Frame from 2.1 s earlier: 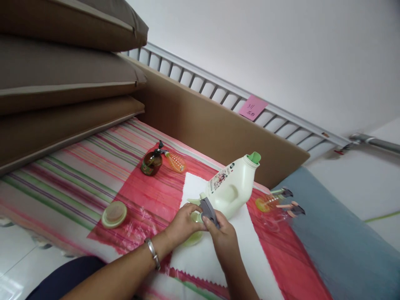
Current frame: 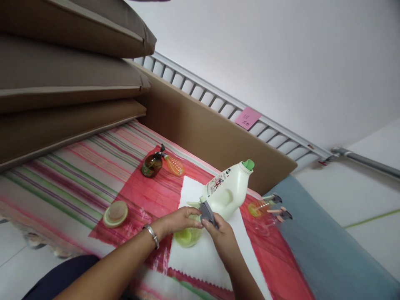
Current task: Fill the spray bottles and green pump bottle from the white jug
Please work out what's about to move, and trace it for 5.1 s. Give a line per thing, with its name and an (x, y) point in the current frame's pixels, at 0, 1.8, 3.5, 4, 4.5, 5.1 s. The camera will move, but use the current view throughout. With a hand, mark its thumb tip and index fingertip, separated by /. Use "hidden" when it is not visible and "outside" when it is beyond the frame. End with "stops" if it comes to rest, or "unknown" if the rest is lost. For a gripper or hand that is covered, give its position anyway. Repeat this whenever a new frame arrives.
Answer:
round yellow spray bottle: (189, 232) hidden hidden (277, 244) stops
ribbed yellow spray bottle: (175, 167) (175, 167) (193, 190) (197, 216) (205, 225) (210, 228)
gray and pale green spray head: (162, 156) (162, 156) (200, 160) (214, 199) (227, 213) (234, 211)
left hand: (205, 227)/(208, 221) (202, 225)/(203, 214) (186, 199)/(180, 182) (205, 226)/(199, 204) (209, 233)/(207, 212) (218, 250)/(211, 212)

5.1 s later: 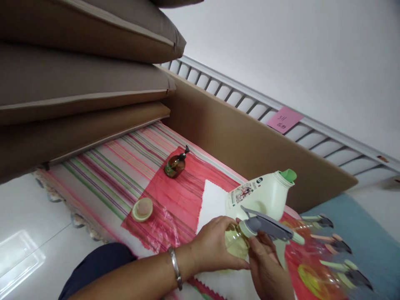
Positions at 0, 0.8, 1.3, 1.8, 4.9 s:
ribbed yellow spray bottle: (236, 242) (231, 232) (230, 232) (229, 234) (227, 234)
gray and pale green spray head: (267, 227) (253, 214) (249, 216) hidden (201, 188)
left hand: (250, 271)/(241, 225) (233, 242)/(231, 217) (233, 248)/(232, 218) (230, 250)/(229, 221) (227, 255)/(232, 223)
right hand: (252, 233)/(251, 223) (236, 221)/(239, 214) (236, 221)/(234, 212) unknown

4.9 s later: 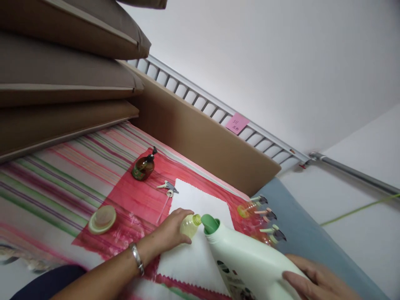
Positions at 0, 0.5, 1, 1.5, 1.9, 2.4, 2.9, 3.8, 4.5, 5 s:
white jug with green spout: hidden (259, 260) (262, 257) (262, 256) stops

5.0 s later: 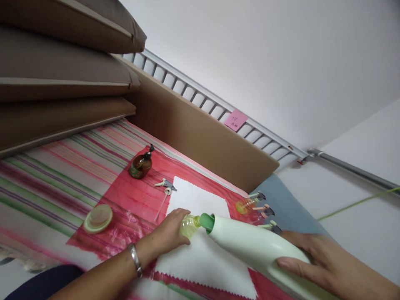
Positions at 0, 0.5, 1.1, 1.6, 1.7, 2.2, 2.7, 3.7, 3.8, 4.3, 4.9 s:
ribbed yellow spray bottle: (188, 226) (180, 213) (160, 187) (155, 183) (155, 183) (153, 181) (162, 189) (185, 216) (186, 218) (184, 224) (184, 224)
gray and pale green spray head: (167, 185) (167, 185) (167, 185) (167, 185) (167, 185) (169, 187) (191, 173) (207, 204) (208, 204) (202, 217) (200, 213)
white jug with green spout: (260, 251) (229, 205) (214, 183) (212, 181) stops
left hand: (188, 244)/(192, 214) (186, 223)/(184, 199) (165, 188)/(160, 172) (163, 184)/(154, 168) (162, 183)/(154, 168) (160, 183)/(153, 167) (168, 197)/(164, 176) (190, 236)/(186, 205) (190, 238)/(187, 206) (190, 246)/(188, 213) (190, 245)/(190, 209)

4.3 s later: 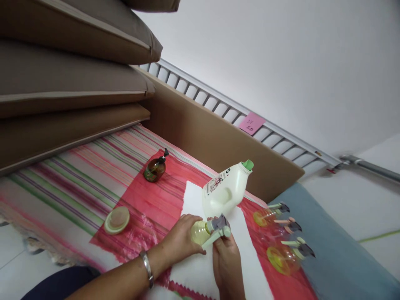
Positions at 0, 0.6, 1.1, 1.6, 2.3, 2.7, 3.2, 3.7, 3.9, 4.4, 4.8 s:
gray and pale green spray head: (218, 226) (217, 222) (216, 221) (218, 224) (216, 218) (215, 217) (216, 218) (215, 219) (214, 218) (213, 219) (209, 221)
left hand: (206, 257)/(203, 221) (207, 256)/(205, 217) (207, 242)/(209, 222) (209, 244)/(211, 222) (207, 243)/(210, 217) (205, 243)/(210, 217) (205, 242)/(210, 216) (204, 240)/(209, 216) (205, 240)/(208, 216) (204, 239)/(207, 215) (203, 242)/(202, 210)
right hand: (213, 229)/(214, 218) (211, 224)/(215, 218) (210, 224)/(215, 218) (214, 227)/(218, 210) (209, 224)/(217, 205) (208, 222)/(220, 208) (209, 225)/(229, 210) (207, 224)/(226, 211) (207, 224)/(225, 211) (215, 229)/(226, 212) (214, 227)/(198, 211)

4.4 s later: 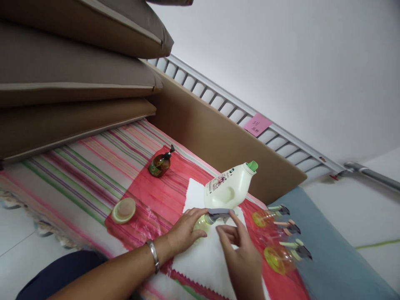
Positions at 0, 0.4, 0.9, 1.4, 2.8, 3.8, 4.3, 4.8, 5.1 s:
ribbed yellow spray bottle: (202, 224) (201, 223) (201, 223) (200, 223) (296, 282) (299, 285) (298, 284) (294, 282) (294, 282)
gray and pale green spray head: (217, 214) (213, 216) (212, 215) (212, 212) (346, 293) (328, 279) (329, 279) (323, 274) hidden
left hand: (206, 233)/(210, 211) (204, 236)/(205, 206) (204, 237)/(205, 207) (204, 236)/(205, 206) (202, 226)/(201, 205) (203, 226)/(201, 205) (203, 227)/(201, 208) (202, 226)/(202, 207) (203, 231)/(205, 215)
right hand: (218, 224)/(229, 209) (217, 222)/(202, 206) (214, 221)/(198, 198) (211, 218)/(201, 194) (341, 274)/(329, 273) (330, 265)/(324, 265) (327, 264)/(320, 265) (340, 273)/(336, 276) (286, 237)/(289, 226)

